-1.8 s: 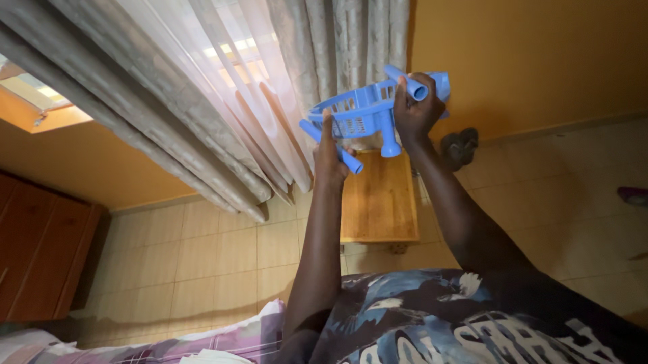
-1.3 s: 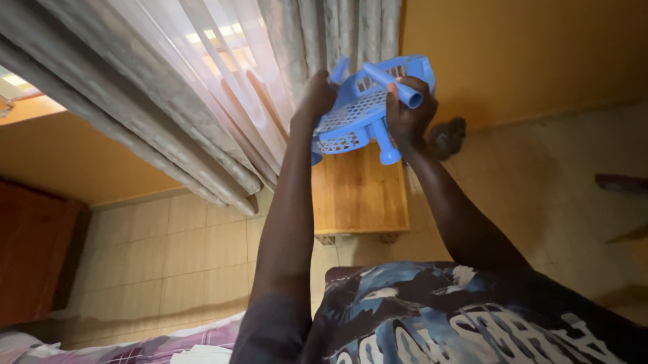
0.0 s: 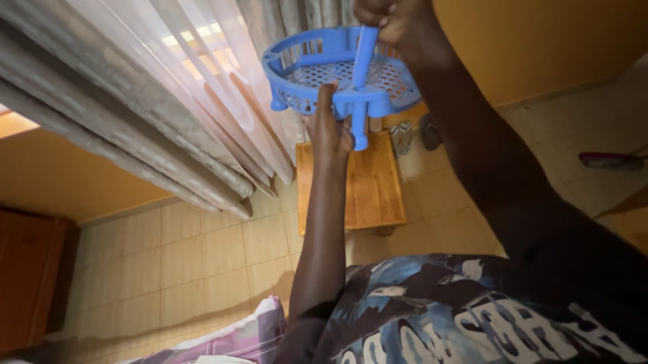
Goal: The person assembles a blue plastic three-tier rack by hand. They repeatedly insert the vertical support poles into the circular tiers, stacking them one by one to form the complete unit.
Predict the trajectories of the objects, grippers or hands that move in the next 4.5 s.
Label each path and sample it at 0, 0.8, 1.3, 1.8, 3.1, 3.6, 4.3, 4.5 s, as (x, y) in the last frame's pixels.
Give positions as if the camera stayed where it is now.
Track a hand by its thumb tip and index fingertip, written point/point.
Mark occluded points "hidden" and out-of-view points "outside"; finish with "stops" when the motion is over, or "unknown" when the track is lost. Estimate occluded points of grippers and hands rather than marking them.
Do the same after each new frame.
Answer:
blue round basket tier: (339, 76) (344, 92) (327, 97) (324, 97) (317, 99) (314, 81) (333, 84) (327, 90)
blue support pole: (364, 51) (358, 48) (355, 48) (345, 51) (335, 61) (341, 55) (304, 57) (250, 53)
blue support pole: (324, 59) (325, 81) (323, 83) (315, 76) hidden (321, 58) (343, 44) (360, 11)
left hand: (333, 88)/(324, 81) (333, 98)/(326, 87) (326, 103)/(316, 95) (321, 103)/(313, 98) (313, 110)/(307, 103) (314, 110)/(305, 98) (281, 100)/(297, 98) (252, 97)/(280, 98)
right hand: outside outside/(350, 11) (331, 9)/(346, 32) (322, 25)/(343, 48) (312, 41)/(320, 63) (347, 77)/(348, 65) (360, 54)/(370, 53) (390, 30)/(386, 39)

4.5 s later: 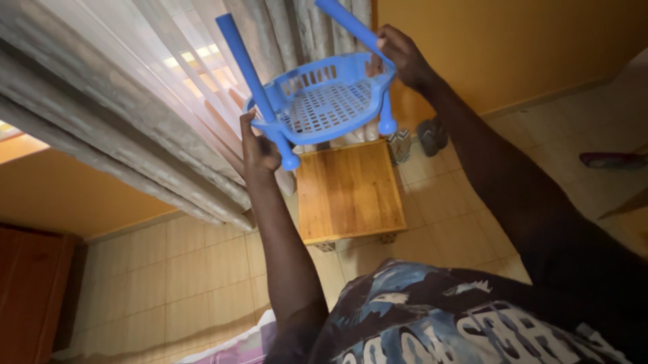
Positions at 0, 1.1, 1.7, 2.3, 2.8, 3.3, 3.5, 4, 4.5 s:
blue round basket tier: (322, 101) (332, 88) (335, 91) (333, 112) (339, 120) (323, 107) (326, 105) (329, 96) (331, 109)
blue support pole: (246, 69) (254, 49) (259, 43) (266, 64) (277, 77) (255, 61) (251, 61) (248, 51) (265, 53)
blue support pole: (351, 25) (368, 20) (373, 39) (341, 57) (345, 70) (384, 70) (405, 50) (377, 48) (346, 52)
left hand: (249, 110)/(277, 111) (319, 100)/(327, 89) (327, 106)/(331, 101) (325, 125)/(328, 118) (329, 132)/(332, 117) (300, 115)/(316, 125) (289, 106)/(299, 126) (311, 102)/(314, 115) (312, 101)/(318, 119)
right hand: (381, 42)/(378, 50) (383, 45)/(375, 41) outside/(379, 18) (359, 13)/(341, 57) (364, 27)/(346, 67) (387, 58)/(383, 58) (402, 41)/(400, 38) (388, 24)/(381, 29) outside/(350, 40)

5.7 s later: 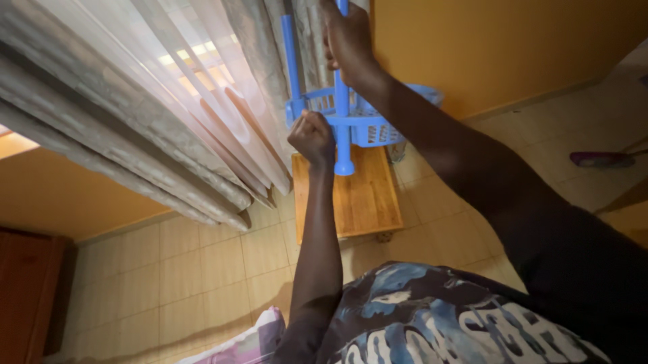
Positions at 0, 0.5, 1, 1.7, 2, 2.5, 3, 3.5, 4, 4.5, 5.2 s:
blue round basket tier: (359, 116) (350, 116) (347, 112) (357, 116) (343, 109) (341, 106) (406, 67) (493, 70) (547, 94) (572, 110) (509, 90)
blue support pole: (292, 57) (282, 46) (273, 55) (287, 63) (266, 63) (279, 41) (378, 6) (488, 1) hidden hidden (504, 25)
blue support pole: (341, 56) (345, 53) (333, 53) (330, 58) (309, 53) (269, 47) (331, 20) (428, 5) (475, 35) (496, 61) (429, 43)
left hand: (305, 106)/(319, 122) (304, 102)/(315, 116) (298, 102)/(310, 119) (297, 107)/(313, 123) (285, 109)/(299, 120) (240, 106)/(268, 110) (384, 84)/(393, 89) (460, 87)/(465, 77) (503, 127)/(512, 113) (538, 145)/(538, 130) (468, 123)/(476, 111)
right hand: outside/(329, 19) outside/(342, 38) (307, 23)/(325, 46) (309, 30)/(321, 53) (350, 34)/(338, 45) (387, 132)/(398, 101) (408, 110)/(431, 81) (529, 112)/(568, 79) (602, 146)/(630, 132) (642, 205)/outside outside

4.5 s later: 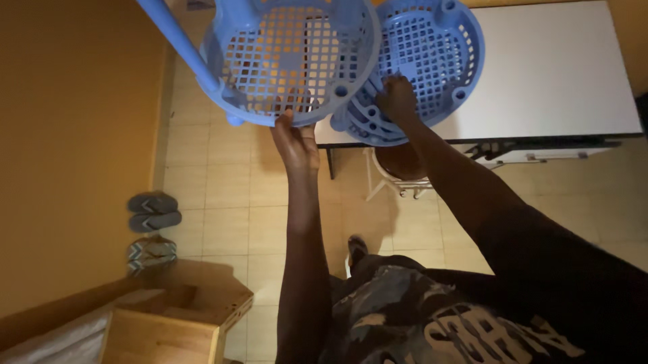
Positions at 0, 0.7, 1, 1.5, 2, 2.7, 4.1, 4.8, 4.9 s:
blue round basket tier: (289, 61) (218, 75) (126, 118) outside outside outside outside outside outside
blue support pole: hidden outside (4, 45) outside outside outside outside outside outside
blue support pole: (177, 40) (55, 66) outside outside outside outside outside outside outside
blue support pole: (379, 85) (386, 14) (207, 52) (3, 155) outside outside outside outside outside
left hand: (288, 112)/(277, 91) (209, 138)/(208, 111) (122, 178)/(126, 147) outside/(7, 218) outside outside outside outside outside
right hand: (377, 94)/(386, 88) (402, 11)/(376, 19) outside/(210, 10) outside/(16, 126) outside outside outside outside outside

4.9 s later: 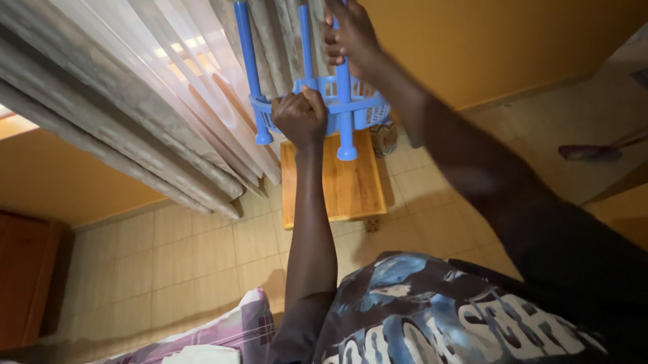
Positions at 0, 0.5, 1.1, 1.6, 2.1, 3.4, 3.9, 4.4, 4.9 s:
blue round basket tier: (322, 106) (302, 107) (319, 108) (321, 96) (353, 59) (510, 66) (557, 74) (555, 72) (424, 73)
blue support pole: (306, 42) (274, 38) (297, 45) (312, 27) (395, 4) (616, 20) outside outside (530, 9)
blue support pole: (248, 50) (223, 52) (240, 65) (229, 49) (305, 13) outside (566, 5) (496, 5) (429, 6)
blue support pole: (341, 49) (330, 51) (328, 56) (273, 48) (281, 32) (433, 12) (475, 21) (477, 20) (367, 17)
blue support pole: hidden hidden hidden hidden hidden hidden outside outside (488, 38)
left hand: (305, 88)/(313, 112) (295, 92)/(307, 112) (292, 98)/(306, 118) (244, 94)/(265, 105) (338, 86)/(349, 90) (483, 88)/(489, 87) (526, 108)/(532, 102) (526, 104)/(527, 105) (425, 93)/(422, 88)
right hand: outside/(334, 27) (305, 19)/(322, 40) (303, 31)/(318, 57) (367, 121)/(368, 92) (361, 105)/(366, 77) (578, 107)/(622, 85) (647, 188)/outside outside outside/(495, 40)

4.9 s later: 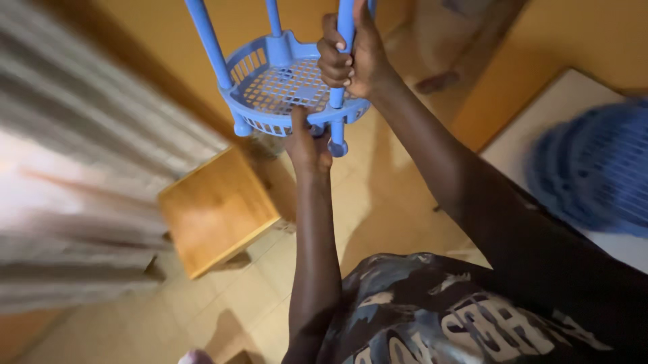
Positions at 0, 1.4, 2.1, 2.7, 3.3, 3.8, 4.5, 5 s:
blue round basket tier: (296, 89) (150, 174) (145, 169) (170, 169) (216, 150) (220, 155) (220, 159) (244, 169)
blue support pole: (372, 9) (169, 63) (170, 74) (200, 80) (216, 87) (224, 95) (216, 125) (231, 137)
blue support pole: (273, 18) (44, 110) (42, 113) (106, 103) (129, 115) (160, 121) (172, 148) (207, 166)
blue support pole: (208, 42) outside outside (28, 165) (159, 152) (194, 178) (217, 193) hidden
blue support pole: (342, 51) (156, 124) (154, 122) (137, 148) (250, 102) (265, 143) (258, 154) hidden
left hand: (304, 110)/(300, 104) (168, 179)/(162, 172) (168, 188)/(157, 181) (142, 201)/(158, 185) (222, 178)/(227, 182) (236, 189)/(237, 184) (249, 196)/(257, 199) (344, 119)/(353, 115)
right hand: (371, 0)/(350, 50) (108, 106)/(153, 126) (125, 127)/(152, 150) (238, 182)/(222, 156) (237, 181)/(229, 172) (255, 181)/(247, 181) (258, 187)/(249, 178) (372, 134)/(375, 126)

